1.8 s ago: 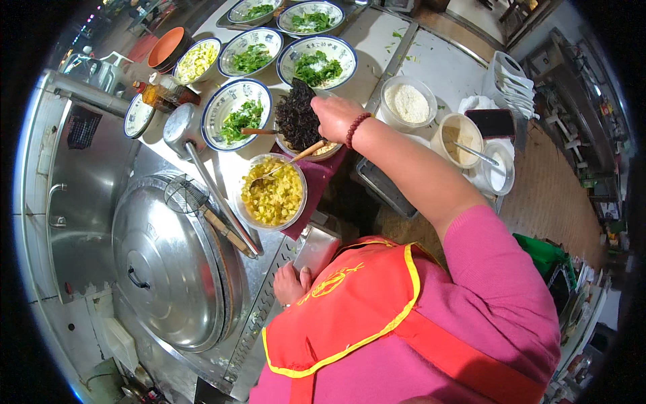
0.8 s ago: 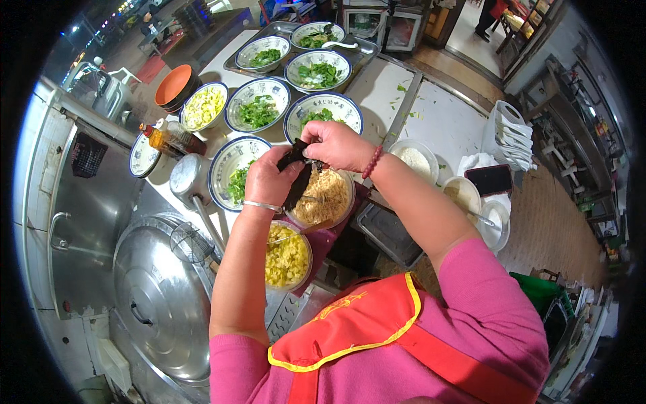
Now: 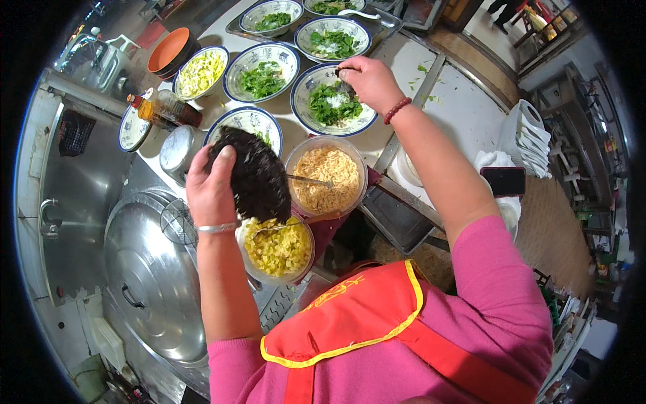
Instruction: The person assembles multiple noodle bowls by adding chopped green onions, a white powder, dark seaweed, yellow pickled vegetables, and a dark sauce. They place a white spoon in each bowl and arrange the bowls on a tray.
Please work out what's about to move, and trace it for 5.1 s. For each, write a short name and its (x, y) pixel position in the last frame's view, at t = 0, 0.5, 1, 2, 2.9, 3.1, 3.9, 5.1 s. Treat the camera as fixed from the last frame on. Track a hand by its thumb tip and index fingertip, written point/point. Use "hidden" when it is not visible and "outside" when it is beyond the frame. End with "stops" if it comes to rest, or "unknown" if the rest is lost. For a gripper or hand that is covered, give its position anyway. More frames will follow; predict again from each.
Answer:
dark dried seaweed sheet: (254, 177) (254, 214) (274, 178) (352, 137) (362, 99) (375, 113) (392, 110) (308, 104)
left hand: (226, 149)/(223, 141) (227, 192)/(223, 181) (252, 141)/(249, 137) (302, 96)/(302, 100) (337, 54)/(337, 64) (344, 81)/(343, 84) (321, 31)/(315, 36) (287, 77)/(292, 85)
right hand: (343, 73)/(339, 71) (307, 108)/(303, 104) (260, 131)/(257, 128) (321, 118)/(322, 108) (341, 65)/(348, 67) (352, 87)/(353, 87) (372, 73)/(374, 80) (293, 85)/(296, 83)

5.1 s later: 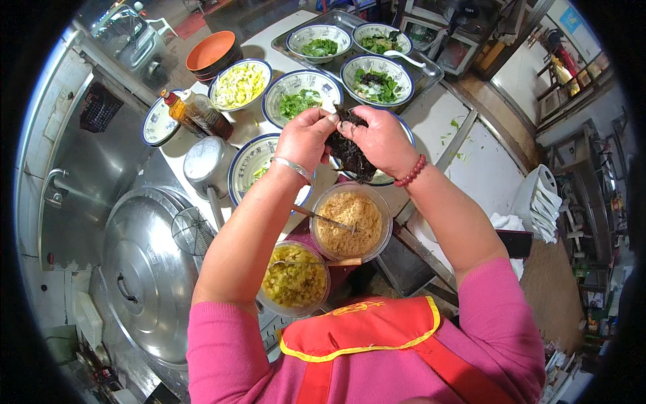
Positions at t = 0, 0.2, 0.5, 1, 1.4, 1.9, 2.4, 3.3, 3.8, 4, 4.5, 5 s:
dark dried seaweed sheet: (350, 149) (363, 157) (392, 140) (361, 135) (388, 149) (350, 149) (372, 134) (344, 126) (287, 138) (256, 148) (326, 197) (258, 311)
metal spoon with reddish wooden handle: (321, 217) (321, 217) (321, 217) (321, 217) (321, 217) (321, 217) (321, 217) (321, 217) (321, 217) (321, 217) (321, 217) (329, 179)
left hand: (336, 118)/(338, 127) (339, 131)/(340, 135) (300, 94)/(301, 98) (345, 118)/(339, 126) (325, 145)/(324, 157) (333, 111)/(336, 120) (302, 30)/(304, 36) (327, 102)/(335, 111) (274, 110)/(283, 110) (254, 135)/(262, 130) (316, 192)/(310, 177) (250, 312)/(250, 305)
right hand: (340, 128)/(342, 125) (347, 144)/(348, 135) (372, 118)/(375, 117) (353, 132)/(347, 114) (366, 143)/(360, 145) (338, 132)/(349, 130) (364, 117)/(372, 118) (336, 100)/(336, 98) (307, 125)/(319, 123) (352, 131)/(362, 131) (332, 187)/(330, 181) (337, 215)/(331, 204)

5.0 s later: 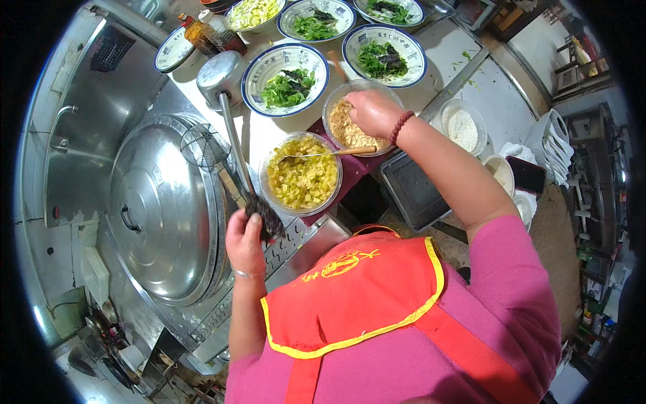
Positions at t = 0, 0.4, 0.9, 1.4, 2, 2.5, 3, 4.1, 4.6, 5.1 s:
dark dried seaweed sheet: (263, 215) (274, 255) (284, 250) (285, 253) (288, 264) (289, 262) (290, 260) (296, 241) (295, 244) (295, 246)
left hand: (255, 215)/(256, 209) (270, 255)/(269, 252) (278, 251)/(273, 247) (278, 254)/(274, 250) (282, 254)/(277, 251) (284, 259)/(280, 259) (283, 252)/(278, 248) (288, 246)/(282, 243) stops
right hand: (350, 117)/(344, 108) (349, 127)/(348, 125) (351, 106)/(346, 102) (392, 45)/(390, 45) outside outside outside/(391, 0) (352, 110)/(350, 110) (289, 56)/(288, 60) (326, 9)/(326, 12)

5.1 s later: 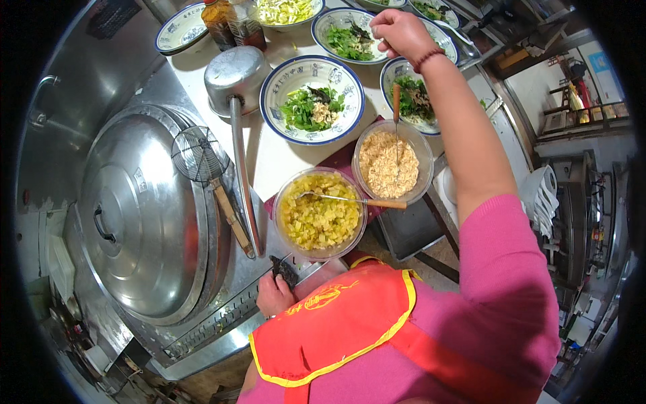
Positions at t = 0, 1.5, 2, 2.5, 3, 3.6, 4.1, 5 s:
dark dried seaweed sheet: (285, 272) (287, 194) (337, 186) (381, 179) stops
left hand: (279, 277)/(273, 273) (282, 202)/(275, 184) (268, 215)/(266, 201) (271, 293)/(268, 286) (275, 292)/(270, 285) (272, 293)/(269, 289) (270, 297)/(267, 292) (267, 302)/(262, 297)
right hand: (374, 29)/(372, 32) (409, 44)/(407, 49) (376, 205)/(371, 199) (318, 222)/(315, 216) (318, 153)/(311, 148) (343, 22)/(341, 20) (397, 14)/(393, 14) outside

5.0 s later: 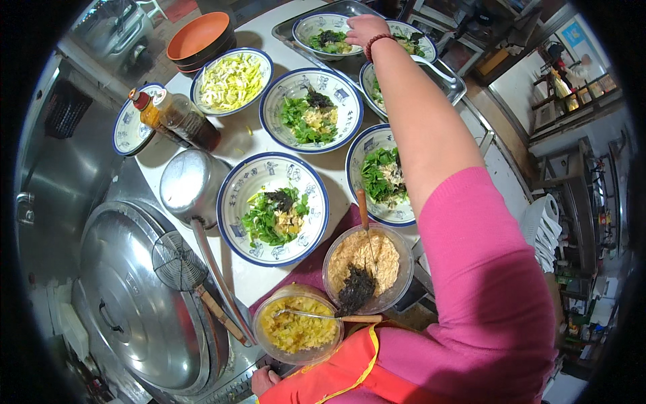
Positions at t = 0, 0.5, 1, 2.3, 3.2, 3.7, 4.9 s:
dark sauce bottle with red cap: (156, 118) (156, 118) (156, 118) (156, 118) (156, 118) (156, 118) (186, 131)
clear bottle with white cap: (188, 120) (188, 120) (188, 120) (188, 120) (188, 120) (171, 135) (151, 155)
left hand: (272, 373)/(267, 368) (271, 368)/(270, 366) (270, 363)/(269, 362) (273, 368)/(272, 366) (278, 366)/(277, 369) stops
right hand: (346, 22)/(348, 22) (298, 310)/(285, 310) (288, 330)/(287, 323) (328, 93)/(323, 89) (233, 109)/(239, 90) (170, 146)/(186, 105) (185, 147)/(202, 104)

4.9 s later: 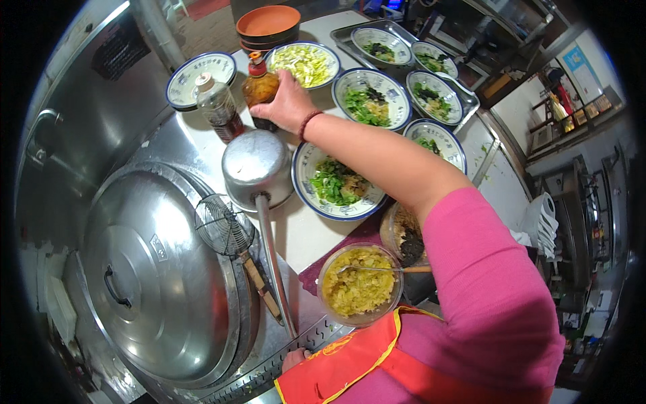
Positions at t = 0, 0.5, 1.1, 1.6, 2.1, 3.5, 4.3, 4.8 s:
dark sauce bottle with red cap: (261, 95) (264, 86) (475, 80) (472, 109) (423, 57) (481, 165) (411, 138) (287, 67)
right hand: (258, 110)/(279, 76) (259, 99)/(276, 86) (470, 76)/(474, 65) (474, 117)/(472, 104) (425, 58)/(423, 55) (477, 170)/(479, 154) (427, 150)/(420, 124) (286, 84)/(293, 57)

